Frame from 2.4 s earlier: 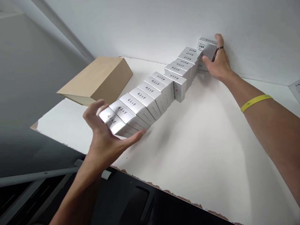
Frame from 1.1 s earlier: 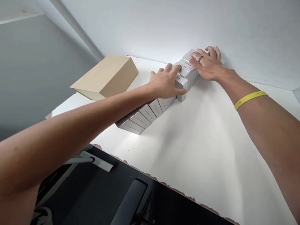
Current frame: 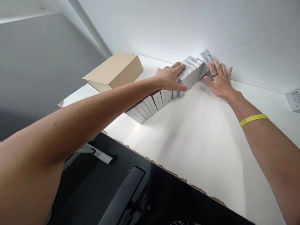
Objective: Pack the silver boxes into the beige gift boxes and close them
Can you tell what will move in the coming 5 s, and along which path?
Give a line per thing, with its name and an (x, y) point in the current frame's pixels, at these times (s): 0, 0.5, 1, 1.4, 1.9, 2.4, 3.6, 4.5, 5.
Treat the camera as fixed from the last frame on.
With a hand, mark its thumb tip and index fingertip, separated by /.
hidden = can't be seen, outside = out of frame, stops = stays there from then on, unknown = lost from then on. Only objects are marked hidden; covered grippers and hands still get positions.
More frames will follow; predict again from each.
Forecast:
row of silver boxes: (171, 94) (171, 93) (173, 92) (173, 92) (171, 84) (173, 87) (175, 94) (175, 85) (178, 89)
left hand: (187, 91)/(188, 67) (187, 91)/(188, 66) (188, 90)/(188, 66) (188, 90)/(188, 66) (162, 62)/(154, 72) (157, 83)/(149, 91) (154, 85)/(151, 93) (173, 103)/(169, 99) (182, 126)/(181, 114)
right hand: (203, 76)/(207, 63) (206, 69)/(211, 54) (196, 84)/(197, 67) (201, 93)/(203, 81) (175, 79)/(182, 64) (174, 82)/(175, 67) (157, 64)/(160, 70) (173, 104)/(169, 91) (180, 115)/(175, 98)

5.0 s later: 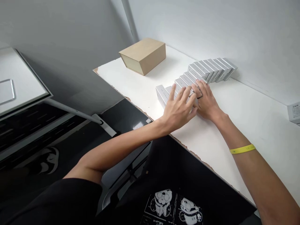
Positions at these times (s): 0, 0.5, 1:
row of silver boxes: (196, 76) (190, 75) (190, 73)
left hand: (192, 105)/(194, 96) (176, 106)/(168, 85) (173, 102)/(165, 84)
right hand: (190, 100)/(190, 85) (183, 97)/(187, 80) (183, 100)/(184, 75)

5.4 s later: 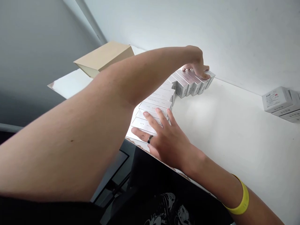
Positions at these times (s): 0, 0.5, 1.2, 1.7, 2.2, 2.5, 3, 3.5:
row of silver boxes: (169, 92) (163, 91) (166, 94) (183, 100) (199, 106) (201, 106) (202, 109) (227, 123)
right hand: (149, 143)/(133, 129) (153, 142)/(134, 130) (147, 144)/(136, 128) (172, 154)/(158, 139) (213, 166)/(193, 151) (194, 171)/(186, 155) (188, 157)/(187, 147) (268, 170)/(282, 163)

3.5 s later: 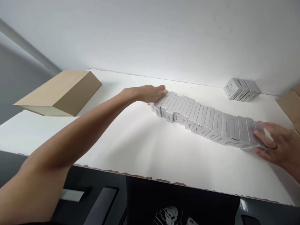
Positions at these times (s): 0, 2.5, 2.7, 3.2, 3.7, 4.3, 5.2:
row of silver boxes: (202, 119) (211, 122) (209, 121) (206, 121) (201, 91) (199, 87) (202, 84)
left hand: (168, 93)/(163, 97) (175, 125)/(179, 103) (170, 131)/(174, 106) (171, 124)/(176, 107) (181, 94)/(185, 87) (174, 92)/(182, 84) (183, 89)/(183, 77)
right hand: (245, 146)/(252, 138) (277, 132)/(263, 117) (267, 137)/(271, 118) (240, 137)/(244, 117) (229, 104)/(229, 92) (223, 105)/(224, 90) (226, 90)/(227, 79)

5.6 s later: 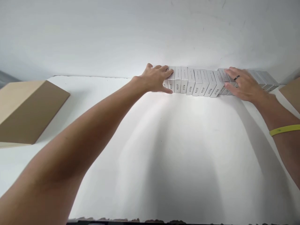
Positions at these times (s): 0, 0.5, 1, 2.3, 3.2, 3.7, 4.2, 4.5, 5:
row of silver boxes: (199, 82) (201, 80) (203, 79) (229, 90) stops
silver box: hidden hidden hidden hidden hidden hidden (174, 203) (185, 218) (185, 221)
silver box: hidden hidden hidden hidden hidden hidden (170, 179) (180, 187) (182, 189)
silver box: hidden hidden hidden hidden hidden hidden (167, 174) (178, 182) (179, 180)
silver box: hidden hidden hidden hidden hidden hidden (167, 157) (175, 161) (175, 161)
left hand: (173, 92)/(174, 74) (195, 91)/(194, 75) (193, 94)/(189, 73) (173, 87)/(152, 73) (173, 87)/(153, 73) (170, 103)/(152, 83) (159, 213)/(160, 162) (168, 218)/(170, 158) outside/(166, 194)
right hand: (223, 84)/(223, 71) (203, 93)/(203, 74) (189, 94)/(189, 73) (209, 101)/(211, 86) (210, 106)/(214, 95) (211, 105)/(215, 95) outside/(194, 141) outside/(190, 166) (205, 213)/(199, 194)

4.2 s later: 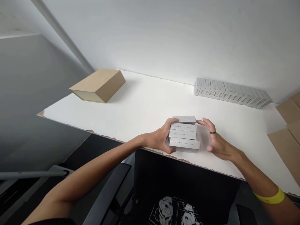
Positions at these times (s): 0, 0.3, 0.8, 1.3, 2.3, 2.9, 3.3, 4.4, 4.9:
silver box: (184, 144) (191, 146) (190, 147) (191, 145) (195, 147) (188, 146) (189, 147) (190, 145) (190, 145)
silver box: (183, 134) (189, 136) (190, 138) (189, 136) (189, 136) (189, 136) (191, 137) stops
silver box: (183, 127) (190, 129) stops
left hand: (173, 152)/(180, 120) (178, 155)/(186, 119) (182, 157)/(182, 133) (183, 154)/(184, 138) (182, 155)/(183, 137) (184, 153)/(175, 136) (179, 152)/(176, 144) (181, 135)/(179, 117) (196, 122)/(202, 117)
right hand: (202, 150)/(201, 117) (189, 157)/(197, 123) (201, 153)/(200, 136) (200, 150)/(202, 138) (204, 153)/(206, 144) (201, 152)/(204, 145) (197, 152)/(203, 140) (195, 156)/(205, 124) (207, 162)/(218, 137)

